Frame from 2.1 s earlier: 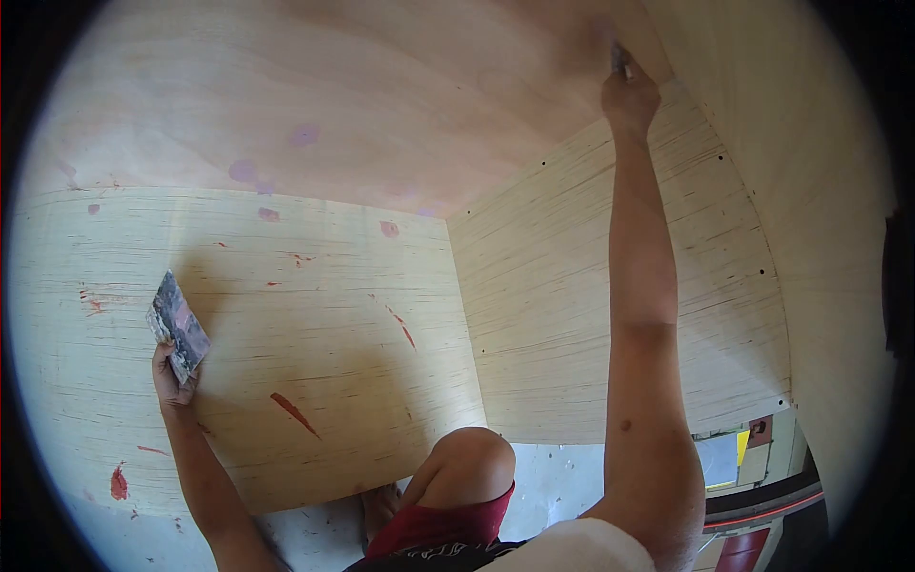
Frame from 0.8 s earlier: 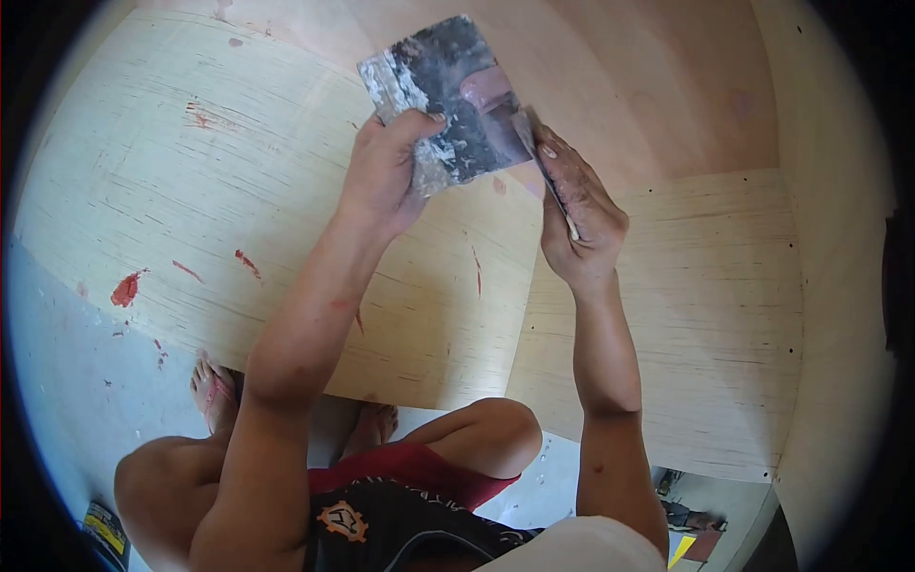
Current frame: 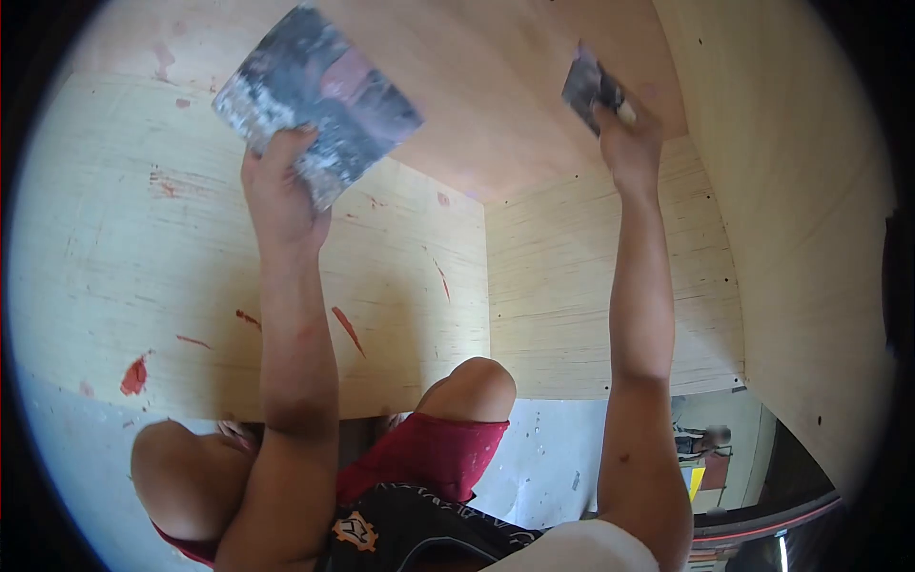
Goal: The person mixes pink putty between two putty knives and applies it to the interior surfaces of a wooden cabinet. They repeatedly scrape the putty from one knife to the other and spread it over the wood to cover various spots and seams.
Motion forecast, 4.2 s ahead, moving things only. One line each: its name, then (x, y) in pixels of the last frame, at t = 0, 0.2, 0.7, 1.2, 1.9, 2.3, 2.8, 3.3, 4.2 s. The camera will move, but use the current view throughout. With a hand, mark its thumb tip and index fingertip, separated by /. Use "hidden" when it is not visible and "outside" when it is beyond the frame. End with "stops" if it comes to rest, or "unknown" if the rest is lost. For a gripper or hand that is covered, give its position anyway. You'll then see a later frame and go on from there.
wide putty knife with crusted handle: (316, 104) (267, 103) (269, 109) (285, 110) (280, 105) (344, 101) (382, 113) (289, 91) (252, 83)
smaller putty knife with pale handle: (593, 92) (577, 17) (552, 18) (552, 8) (570, 24) (537, 79) (539, 144) (499, 170) (577, 9)
left hand: (310, 128)/(306, 98) (249, 131)/(253, 100) (253, 128)/(254, 105) (271, 133)/(274, 105) (262, 130)/(270, 101) (335, 126)/(342, 96) (381, 143)/(388, 110) (297, 118)/(295, 91) (252, 124)/(245, 92)
right hand: (599, 105)/(602, 81) (580, 29)/(579, 10) (544, 34)/(550, 14) (547, 31)/(550, 5) (576, 21)/(592, 19) (542, 96)/(550, 72) (578, 175)/(544, 138) (533, 197)/(495, 172) (590, 29)/outside

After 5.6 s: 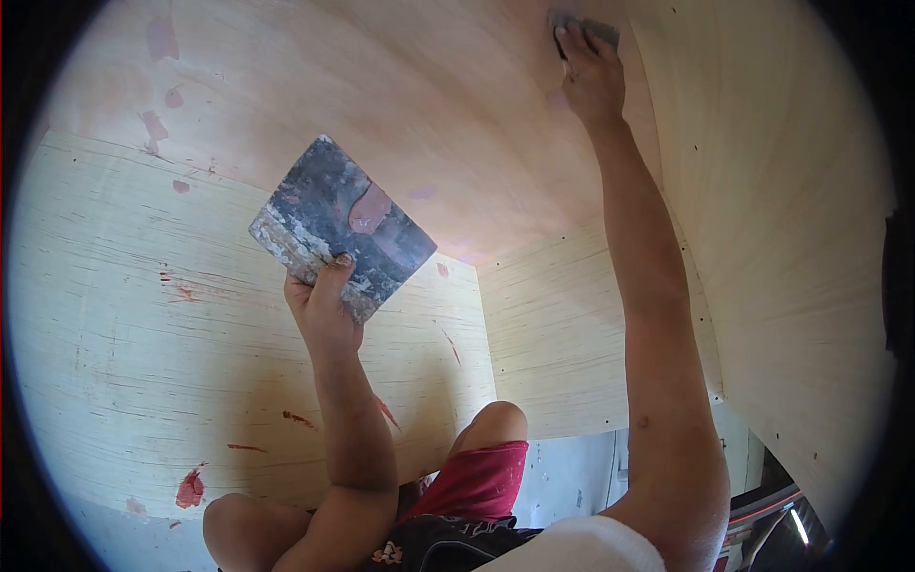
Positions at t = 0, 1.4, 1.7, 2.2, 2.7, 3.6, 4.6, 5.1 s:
wide putty knife with crusted handle: (342, 229) (423, 237) (465, 274) (567, 348) (589, 356) (452, 285) (391, 313) (529, 323)
smaller putty knife with pale handle: (586, 37) (570, 294) (614, 343) (611, 389) (598, 411) (687, 355) (689, 327) (571, 358)
left hand: (344, 262)/(329, 233) (429, 290)/(419, 249) (454, 305)/(439, 241) (566, 363)/(570, 344) (588, 378)/(590, 367) (444, 298)/(442, 280) (382, 317)/(384, 310) (527, 333)/(530, 315)
right hand: (570, 56)/(559, 30) (591, 322)/(564, 308) (617, 351)/(620, 330) (606, 396)/(620, 390) (611, 409)/(615, 392) (684, 371)/(692, 353) (683, 340)/(690, 326) (570, 372)/(575, 357)

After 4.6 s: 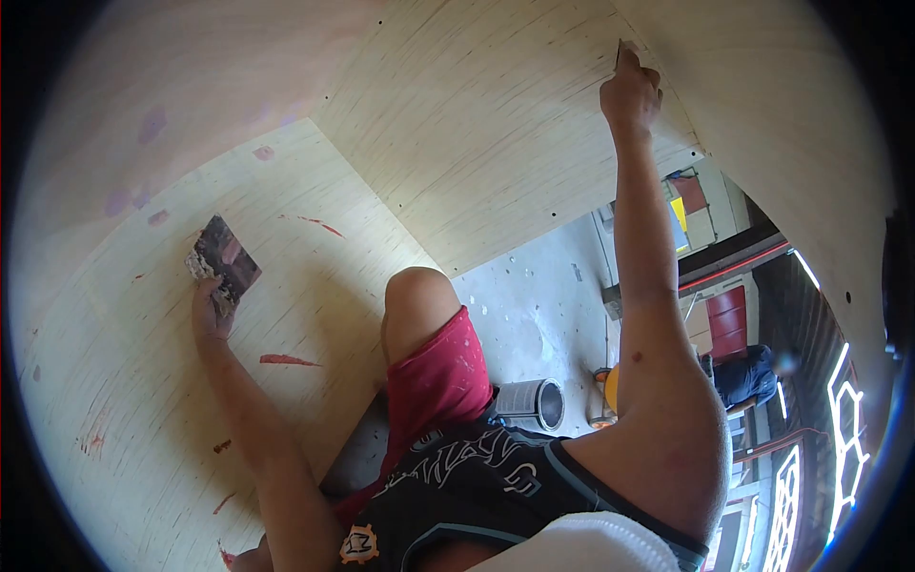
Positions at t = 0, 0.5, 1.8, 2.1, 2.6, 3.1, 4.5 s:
wide putty knife with crusted handle: (223, 263) (296, 199) (207, 284) (210, 284) (210, 283) (205, 278) (345, 224)
smaller putty knife with pale handle: (620, 57) (407, 206) outside outside outside (474, 11) (461, 224)
left hand: (215, 278)/(215, 266) (301, 219)/(293, 185) (201, 297)/(200, 281) (203, 300)/(203, 283) (204, 300)/(202, 280) (199, 297)/(199, 282) (332, 228)/(321, 201)
right hand: (618, 77)/(620, 55) (428, 220)/(403, 209) outside outside outside (483, 23)/(467, 3) (503, 223)/(470, 228)

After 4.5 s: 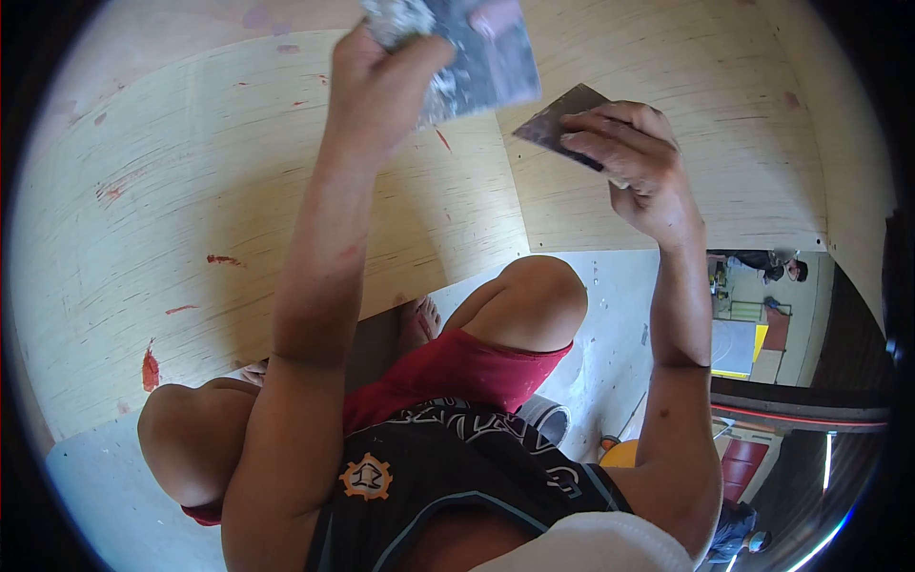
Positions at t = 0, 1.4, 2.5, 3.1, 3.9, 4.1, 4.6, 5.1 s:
wide putty knife with crusted handle: (455, 50) (314, 112) (318, 104) (404, 65) (445, 19) (459, 24) (345, 99) (345, 103)
smaller putty knife with pale handle: (575, 132) (735, 31) (757, 16) (513, 45) (562, 126) (553, 115) outside outside
left hand: (440, 44)/(443, 20) (300, 117)/(307, 105) (306, 113)/(318, 99) (390, 75)/(401, 61) (460, 49)/(455, 27) (472, 69)/(474, 40) (332, 104)/(338, 97) (331, 109)/(338, 103)
right hand: (619, 159)/(584, 134) (725, 37)/(737, 19) outside (525, 59)/(519, 29) (586, 135)/(586, 110) (581, 125)/(583, 96) outside outside

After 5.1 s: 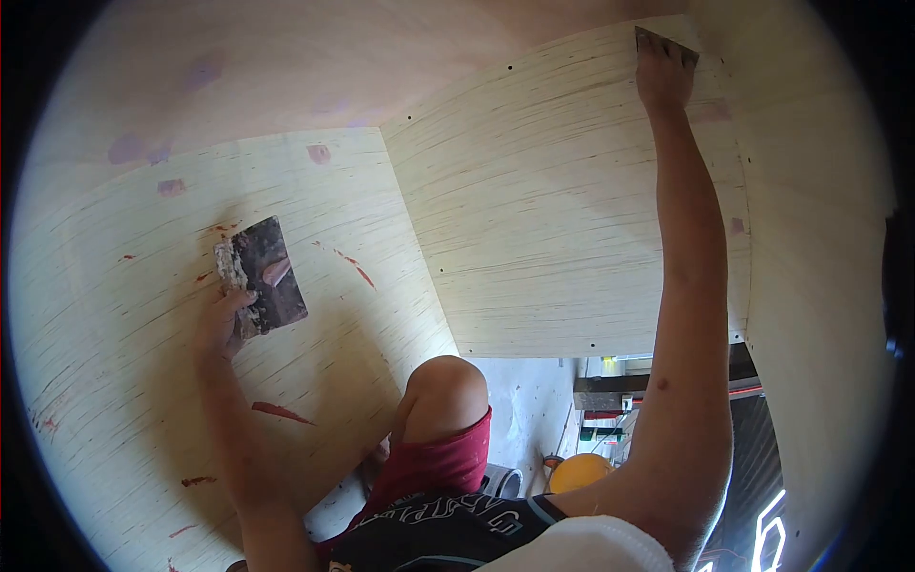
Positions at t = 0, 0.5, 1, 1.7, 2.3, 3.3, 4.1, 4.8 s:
wide putty knife with crusted handle: (262, 279) (262, 277) (261, 275) (425, 369) (472, 410) (251, 278) (250, 278) (380, 326)
smaller putty knife with pale handle: (666, 51) (665, 41) (653, 70) (555, 362) (542, 397) (529, 75) (522, 68) (455, 339)
left hand: (249, 296)/(253, 277) (249, 296)/(253, 277) (248, 295)/(251, 274) (431, 389)/(427, 355) (489, 427)/(493, 416) (241, 293)/(243, 275) (240, 292)/(244, 278) (381, 343)/(380, 317)
right hand: (647, 55)/(646, 36) (664, 47)/(644, 31) (671, 85)/(648, 67) (553, 373)/(571, 359) (571, 399)/(581, 371) (519, 93)/(506, 73) (505, 79)/(499, 64) (460, 345)/(454, 352)

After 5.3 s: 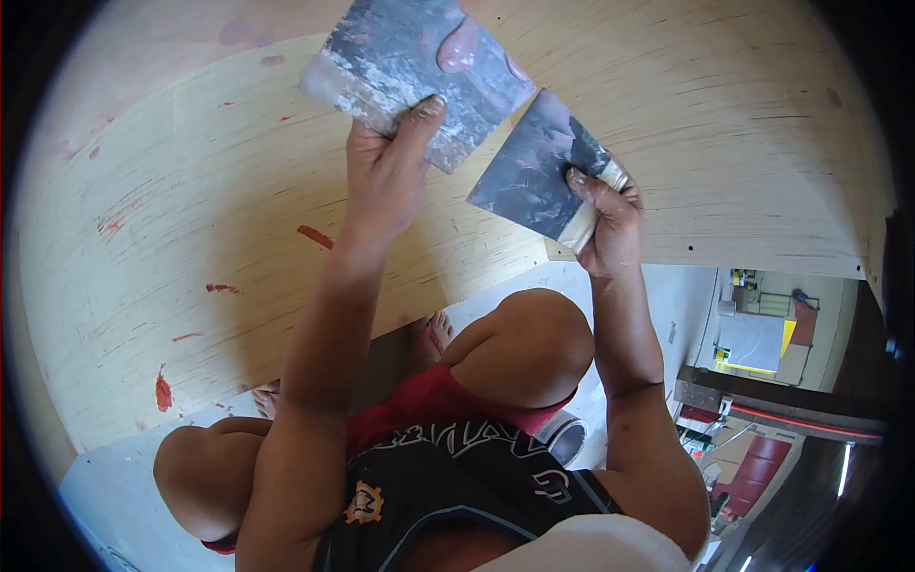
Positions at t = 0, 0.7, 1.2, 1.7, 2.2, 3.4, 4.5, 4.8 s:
wide putty knife with crusted handle: (417, 71) (421, 75) (310, 105) (312, 109) (310, 108) (455, 129) (513, 117) (538, 131)
smaller putty knife with pale handle: (549, 173) (524, 134) (518, 22) (507, 20) (505, 19) (550, 188) (618, 202) (634, 182)
left hand: (434, 104)/(432, 76) (424, 116)/(430, 98) (301, 113)/(309, 108) (301, 114)/(309, 108) (301, 115)/(310, 107) (451, 147)/(458, 129) (497, 138)/(510, 101) (531, 154)/(543, 133)
right hand: (580, 180)/(577, 149) (552, 136)/(549, 104) (512, 39)/(504, 26) (495, 40)/(495, 30) (495, 44)/(498, 34) (564, 203)/(552, 180) (616, 217)/(615, 190) (646, 213)/(634, 187)

